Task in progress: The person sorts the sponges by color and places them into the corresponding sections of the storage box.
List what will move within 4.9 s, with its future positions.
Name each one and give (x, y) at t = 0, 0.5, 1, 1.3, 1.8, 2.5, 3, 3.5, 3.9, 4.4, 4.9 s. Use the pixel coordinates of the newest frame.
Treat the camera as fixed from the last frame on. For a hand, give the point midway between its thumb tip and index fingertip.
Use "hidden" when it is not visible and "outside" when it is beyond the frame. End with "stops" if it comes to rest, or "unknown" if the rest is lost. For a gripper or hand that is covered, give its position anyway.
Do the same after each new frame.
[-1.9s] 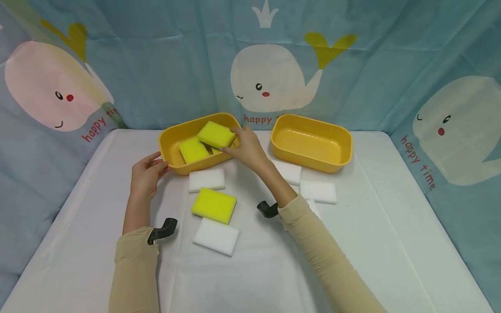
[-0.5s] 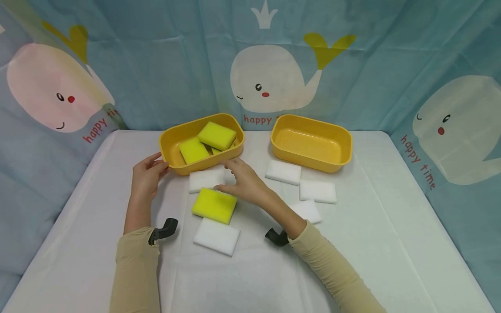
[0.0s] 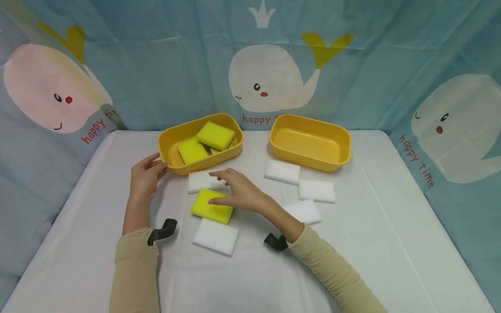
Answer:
yellow sponge: (212, 206) (212, 206) (212, 206) (212, 205) (212, 203) (211, 201) (210, 194) (206, 185) (201, 173) (196, 158) (192, 147)
right hand: (203, 189) (203, 202) (204, 206) (205, 206) (205, 203) (205, 201) (204, 195) (201, 186) (197, 172) (192, 157) (189, 147)

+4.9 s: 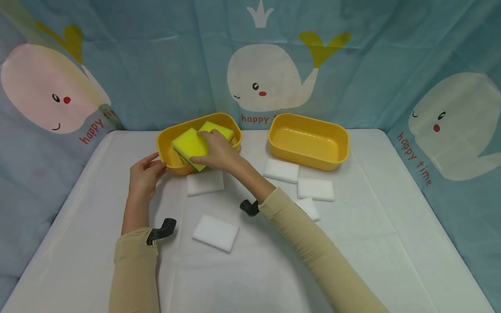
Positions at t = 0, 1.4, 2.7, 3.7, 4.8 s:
yellow sponge: (191, 147) (178, 143) (181, 147) stops
right hand: (188, 147) (173, 140) (176, 146) (187, 149) (201, 162)

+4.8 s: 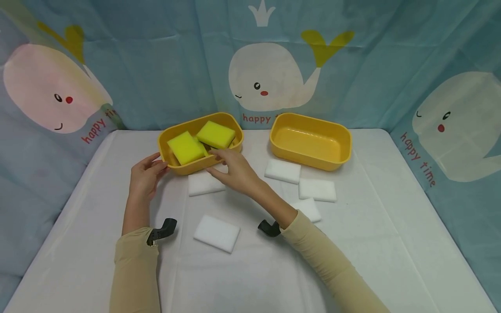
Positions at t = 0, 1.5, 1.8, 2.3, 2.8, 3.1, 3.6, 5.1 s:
right hand: (202, 162) (234, 167) (242, 165) (254, 161) (268, 156) (277, 153) (292, 145) (346, 135)

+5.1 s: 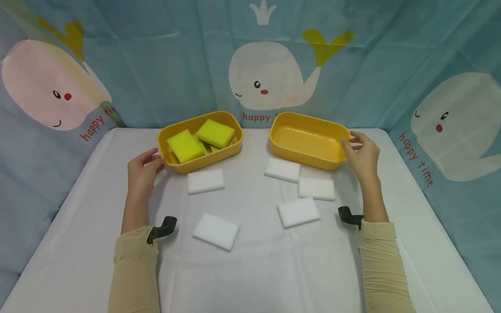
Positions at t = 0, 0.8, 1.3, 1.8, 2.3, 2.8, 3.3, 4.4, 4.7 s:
white sponge: (216, 231) (216, 231) (216, 231) (216, 231) (216, 231) (216, 231) (217, 231) (226, 221) (233, 214)
left hand: (153, 152) (159, 147) (169, 148) (178, 160) (195, 181) (210, 206) (211, 229) (221, 222) (228, 216)

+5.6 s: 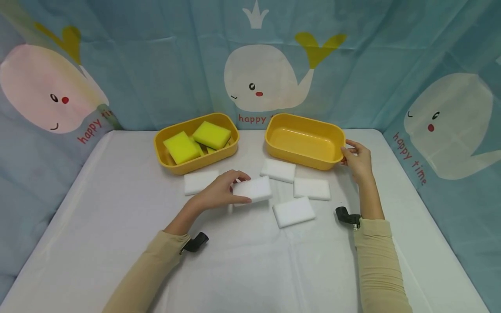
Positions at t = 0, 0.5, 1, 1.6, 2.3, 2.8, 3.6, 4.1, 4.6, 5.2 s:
white sponge: (252, 190) (258, 178) (262, 170) (267, 159) (274, 143) (280, 135) (285, 125) (287, 126) (286, 140) (286, 140)
left hand: (245, 191) (251, 180) (254, 172) (259, 160) (266, 144) (272, 136) (280, 126) (282, 129) stops

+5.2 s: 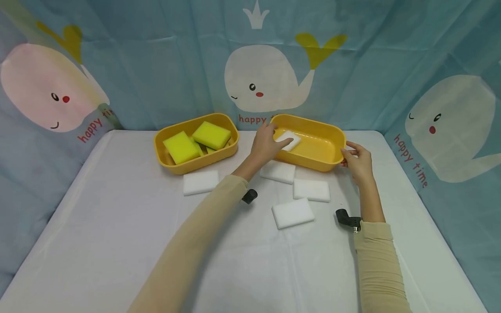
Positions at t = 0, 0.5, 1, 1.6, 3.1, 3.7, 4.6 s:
white sponge: (293, 213) (293, 213) (293, 213) (293, 213) (295, 212) (295, 213) (292, 203)
left hand: (281, 133) (279, 142) (283, 153) (285, 172) (293, 211) (291, 216) (287, 203)

